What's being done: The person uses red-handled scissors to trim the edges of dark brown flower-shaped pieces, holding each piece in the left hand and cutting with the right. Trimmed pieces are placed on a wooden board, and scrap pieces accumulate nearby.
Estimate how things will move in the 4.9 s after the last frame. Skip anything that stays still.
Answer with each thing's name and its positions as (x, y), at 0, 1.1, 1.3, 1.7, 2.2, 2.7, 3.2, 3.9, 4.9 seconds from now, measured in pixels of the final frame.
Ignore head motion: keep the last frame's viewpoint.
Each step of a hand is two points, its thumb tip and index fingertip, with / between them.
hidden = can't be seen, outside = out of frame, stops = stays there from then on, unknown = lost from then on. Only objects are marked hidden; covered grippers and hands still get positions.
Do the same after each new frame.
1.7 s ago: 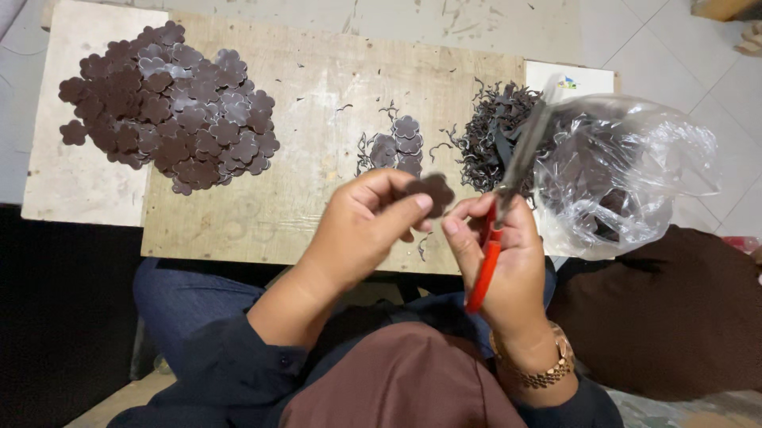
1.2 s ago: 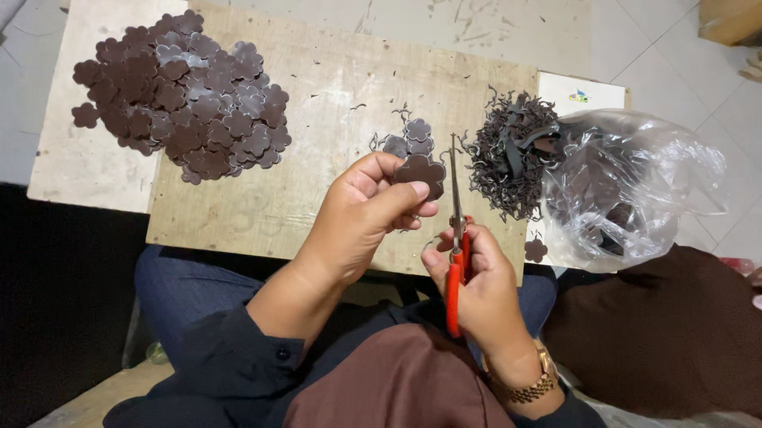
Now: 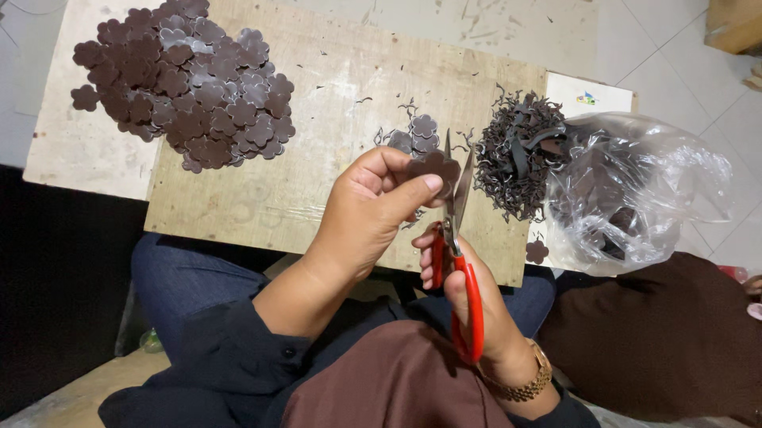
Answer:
left hand: (430, 183)/(423, 174) (450, 184)/(438, 175) (450, 185)/(440, 175) (440, 183)/(432, 171) (441, 184)/(433, 170) (436, 185)/(431, 160) (435, 189)/(429, 162) (427, 187)/(419, 156) (430, 192)/(418, 159)
right hand: (458, 275)/(418, 242) (456, 268)/(418, 247) (457, 266)/(418, 256) (463, 269)/(423, 261) (465, 271)/(427, 271) (460, 268)/(432, 276) (459, 273)/(424, 270) stops

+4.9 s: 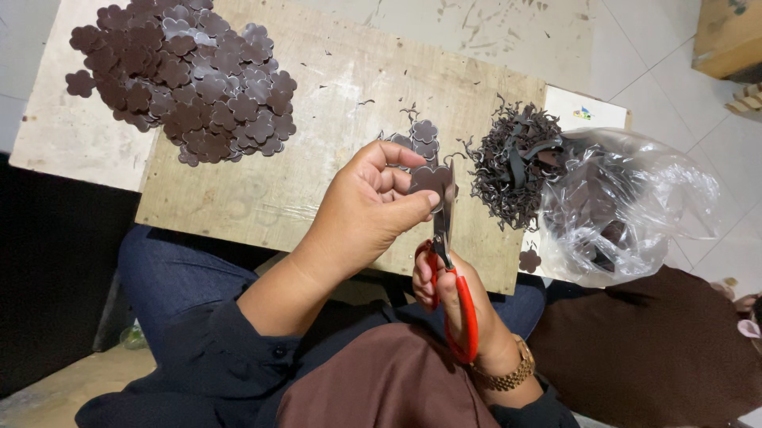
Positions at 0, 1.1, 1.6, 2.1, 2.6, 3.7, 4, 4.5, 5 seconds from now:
red-handled scissors: (441, 244) (445, 245) (447, 247) (450, 247) (456, 248) (453, 247) (451, 249) (446, 250) (441, 248)
dark brown flower-shaped piece: (431, 187) (437, 198) (436, 204) (441, 209) (452, 217) (444, 213) (438, 210) (428, 206) (417, 200)
left hand: (432, 198)/(421, 165) (439, 201)/(430, 193) (436, 206)/(434, 197) (439, 212)/(437, 211) (451, 219)/(447, 222) (442, 211)/(438, 214) (438, 207)/(435, 210) (430, 200)/(428, 203) (426, 193)/(423, 196)
right hand: (448, 275)/(421, 280) (462, 286)/(424, 284) (468, 299)/(414, 278) (472, 298)/(413, 264) (477, 290)/(417, 277) (470, 276)/(432, 283) (466, 281)/(431, 285) (458, 281)/(430, 286) (450, 279)/(427, 287)

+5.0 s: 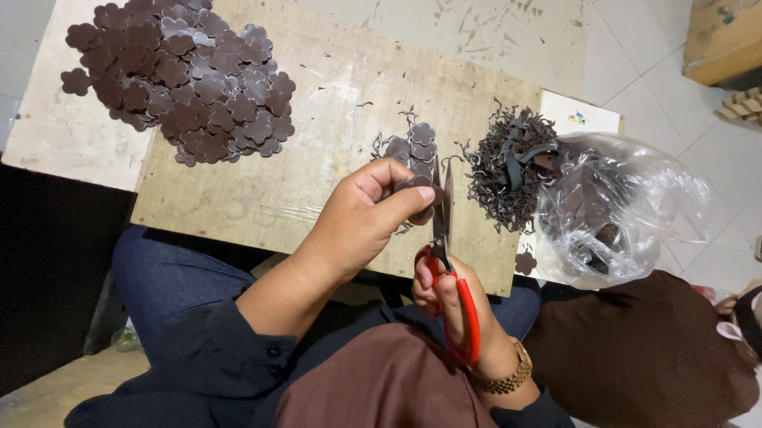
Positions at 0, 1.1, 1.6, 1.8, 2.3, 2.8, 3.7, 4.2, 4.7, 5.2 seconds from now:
left hand: (426, 193)/(423, 196) (429, 197)/(424, 198) (424, 192)/(419, 191) (422, 198)/(417, 195) (423, 201)/(417, 198) (418, 199)/(415, 184) stops
right hand: (450, 278)/(427, 286) (454, 272)/(423, 283) (449, 273)/(422, 285) (446, 278)/(416, 284) (450, 278)/(421, 286) (442, 282)/(409, 281) (445, 274)/(418, 281) stops

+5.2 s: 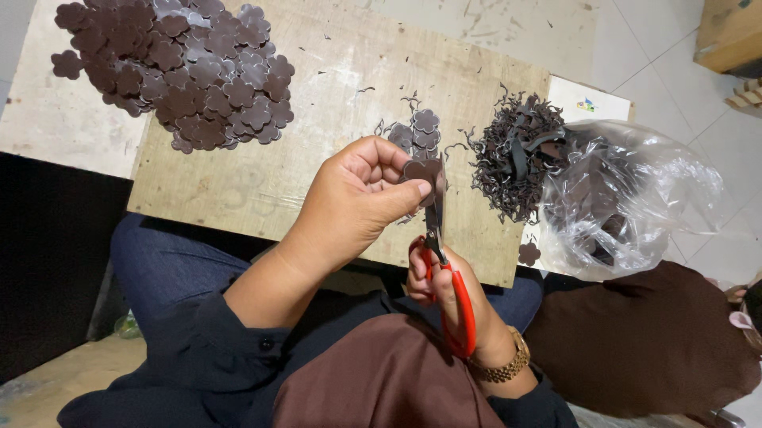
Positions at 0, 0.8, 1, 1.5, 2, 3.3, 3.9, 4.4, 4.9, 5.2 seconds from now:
red-handled scissors: (433, 240) (439, 244) (442, 240) (447, 240) (447, 237) (448, 236) (439, 241) (434, 242) stops
dark brown flower-shaped piece: (421, 180) (430, 203) (433, 200) (440, 204) (441, 208) (444, 207) (427, 203) (416, 201) (412, 195) (410, 194)
left hand: (423, 185)/(414, 172) (429, 198)/(427, 194) (431, 195)/(429, 192) (435, 201)/(431, 200) (435, 206)/(429, 207) (440, 196)/(441, 193) (426, 194)/(428, 190) (419, 192)/(419, 191) stops
right hand: (446, 273)/(418, 277) (465, 286)/(406, 274) (469, 284)/(405, 271) (470, 276)/(410, 260) (456, 268)/(413, 267) (459, 265)/(424, 266) (453, 272)/(421, 275) (445, 273)/(420, 279) (452, 282)/(411, 283) (450, 272)/(414, 281)

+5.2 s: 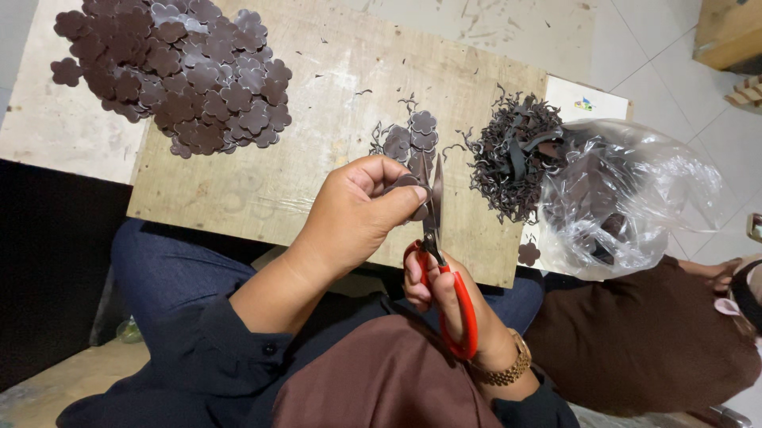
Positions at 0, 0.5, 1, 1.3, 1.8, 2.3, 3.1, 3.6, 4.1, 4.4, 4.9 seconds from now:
left hand: (420, 190)/(418, 189) (419, 189)/(416, 188) (415, 197)/(406, 178) (412, 191)/(403, 170) (411, 196)/(411, 177) (419, 197)/(413, 181) (413, 197)/(410, 180) (412, 204)/(405, 181) (412, 196)/(410, 175) (417, 200)/(411, 174) (420, 206)/(417, 173)
right hand: (449, 273)/(413, 283) (444, 273)/(418, 282) (441, 274)/(420, 284) (439, 274)/(421, 284) (439, 281)/(400, 270) (441, 278)/(404, 275) (438, 275)/(416, 282) (440, 279)/(413, 282) (441, 285)/(408, 282) (441, 283)/(403, 278) (447, 290)/(399, 270)

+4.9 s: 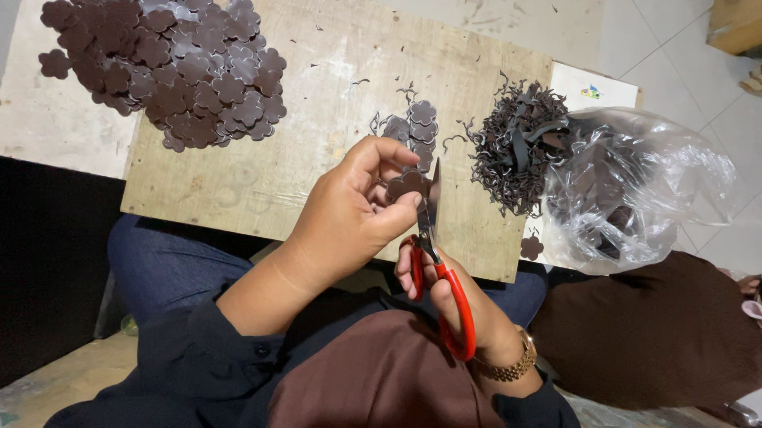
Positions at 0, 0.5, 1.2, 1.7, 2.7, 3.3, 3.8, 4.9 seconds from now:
left hand: (418, 200)/(415, 165) (417, 203)/(408, 157) (412, 195)/(393, 153) (409, 193)/(390, 151) (407, 191)/(389, 151) (412, 193)/(398, 156) stops

